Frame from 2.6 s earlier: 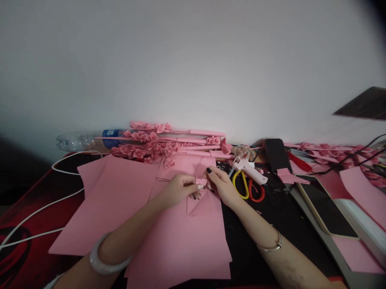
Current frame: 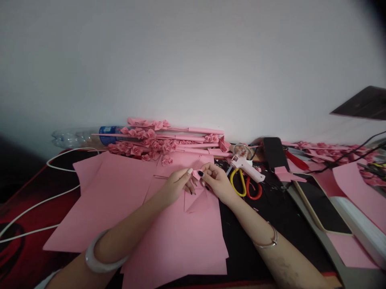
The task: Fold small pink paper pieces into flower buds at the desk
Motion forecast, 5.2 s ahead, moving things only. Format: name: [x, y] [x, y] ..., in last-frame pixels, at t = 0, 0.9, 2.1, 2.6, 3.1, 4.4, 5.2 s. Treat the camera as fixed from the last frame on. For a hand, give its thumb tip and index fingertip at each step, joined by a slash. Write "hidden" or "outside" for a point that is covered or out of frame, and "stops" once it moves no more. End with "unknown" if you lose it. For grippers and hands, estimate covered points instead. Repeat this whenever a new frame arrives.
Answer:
left hand: [194, 169]/[196, 180] [195, 174]/[196, 182] [194, 176]/[195, 182] [195, 174]/[197, 182] [196, 177]/[198, 182] [199, 178]/[195, 184] [194, 174]/[190, 170]
right hand: [200, 173]/[202, 174] [199, 173]/[202, 175] [198, 175]/[200, 182] [200, 173]/[200, 181] [200, 172]/[201, 180] [200, 176]/[200, 186] [199, 174]/[200, 185]

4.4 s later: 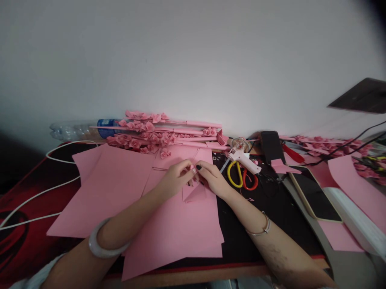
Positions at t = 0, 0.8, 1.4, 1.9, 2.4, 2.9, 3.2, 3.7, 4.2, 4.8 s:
left hand: [197, 169]/[193, 175] [192, 165]/[188, 161] [195, 170]/[192, 163] [193, 166]/[188, 158] [191, 162]/[190, 158] stops
right hand: [198, 167]/[197, 177] [196, 165]/[198, 175] [197, 165]/[197, 172] [198, 167]/[188, 157] [197, 168]/[189, 154] [196, 169]/[188, 155] [198, 164]/[190, 159] [200, 163]/[192, 160] [198, 169]/[188, 161] [197, 168]/[194, 160]

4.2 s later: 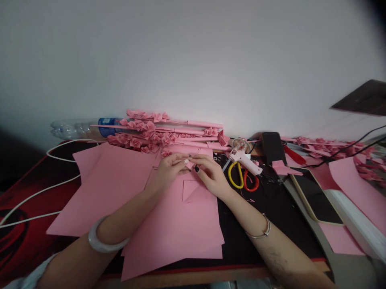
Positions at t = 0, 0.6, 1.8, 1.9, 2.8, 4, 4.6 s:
small folded pink paper bud: [189, 165] [191, 163] [196, 170] [197, 170] [195, 167] stops
left hand: [190, 161]/[189, 157] [191, 160]/[190, 156] [199, 169]/[198, 173] [199, 169]/[198, 172] [197, 166]/[198, 165] [200, 172]/[199, 176] [196, 169]/[195, 177]
right hand: [199, 169]/[189, 161] [198, 168]/[195, 160] [199, 165]/[200, 169] [199, 165]/[199, 169] [206, 162]/[193, 165] [199, 164]/[205, 176] [201, 168]/[189, 160]

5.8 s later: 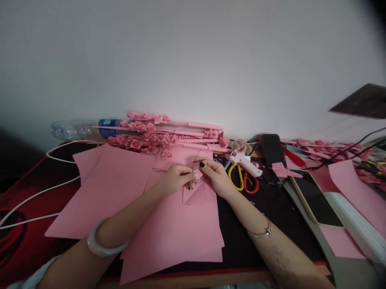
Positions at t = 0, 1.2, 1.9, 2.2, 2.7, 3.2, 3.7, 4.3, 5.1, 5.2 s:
left hand: [199, 175]/[195, 183] [199, 173]/[198, 181] [196, 170]/[201, 173] [195, 169]/[200, 174] [195, 168]/[196, 175] [196, 168]/[197, 175] [196, 171]/[198, 177] [198, 171]/[196, 177] [201, 179]/[197, 178] [201, 181]/[197, 178]
right hand: [201, 165]/[198, 172] [206, 163]/[195, 172] [208, 160]/[197, 168] [208, 160]/[197, 166] [206, 162]/[195, 165] [200, 167]/[198, 173] [199, 164]/[201, 169] [198, 167]/[204, 177] [196, 170]/[202, 179] [196, 170]/[203, 179]

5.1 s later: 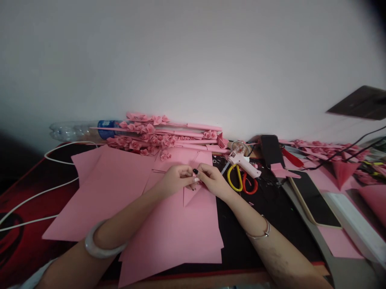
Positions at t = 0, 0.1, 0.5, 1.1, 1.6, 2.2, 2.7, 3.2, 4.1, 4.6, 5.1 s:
small folded pink paper bud: [196, 177] [196, 177] [195, 180] [192, 171] [191, 170] [193, 170] [191, 170] [193, 172] [194, 176] [195, 173] [194, 177]
right hand: [195, 171]/[201, 180] [195, 171]/[202, 180] [192, 177]/[198, 186] [205, 165]/[197, 168] [203, 168]/[193, 170] [204, 167]/[191, 171] [204, 168]/[191, 173] [199, 167]/[197, 168] [196, 174]/[202, 182] [199, 168]/[201, 177] [195, 174]/[201, 182]

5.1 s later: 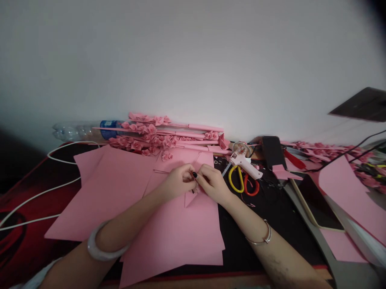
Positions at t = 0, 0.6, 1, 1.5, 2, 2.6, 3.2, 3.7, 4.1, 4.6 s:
small folded pink paper bud: [196, 177] [197, 173] [195, 171] [194, 171] [193, 171] [190, 169] [192, 171] [195, 175] stops
left hand: [199, 183]/[194, 178] [200, 177]/[195, 173] [198, 171]/[195, 170] [198, 170]/[196, 172] [196, 168]/[195, 172] [195, 167]/[195, 169] [199, 170]/[198, 171] [199, 178]/[197, 180] [200, 178]/[196, 170] [199, 177]/[194, 166]
right hand: [197, 175]/[202, 183] [200, 169]/[202, 177] [201, 169]/[202, 178] [201, 170]/[192, 170] [202, 174]/[191, 167] [200, 177]/[189, 166] [201, 173]/[193, 167] [199, 173]/[201, 180] [199, 174]/[203, 182] [199, 172]/[195, 173]

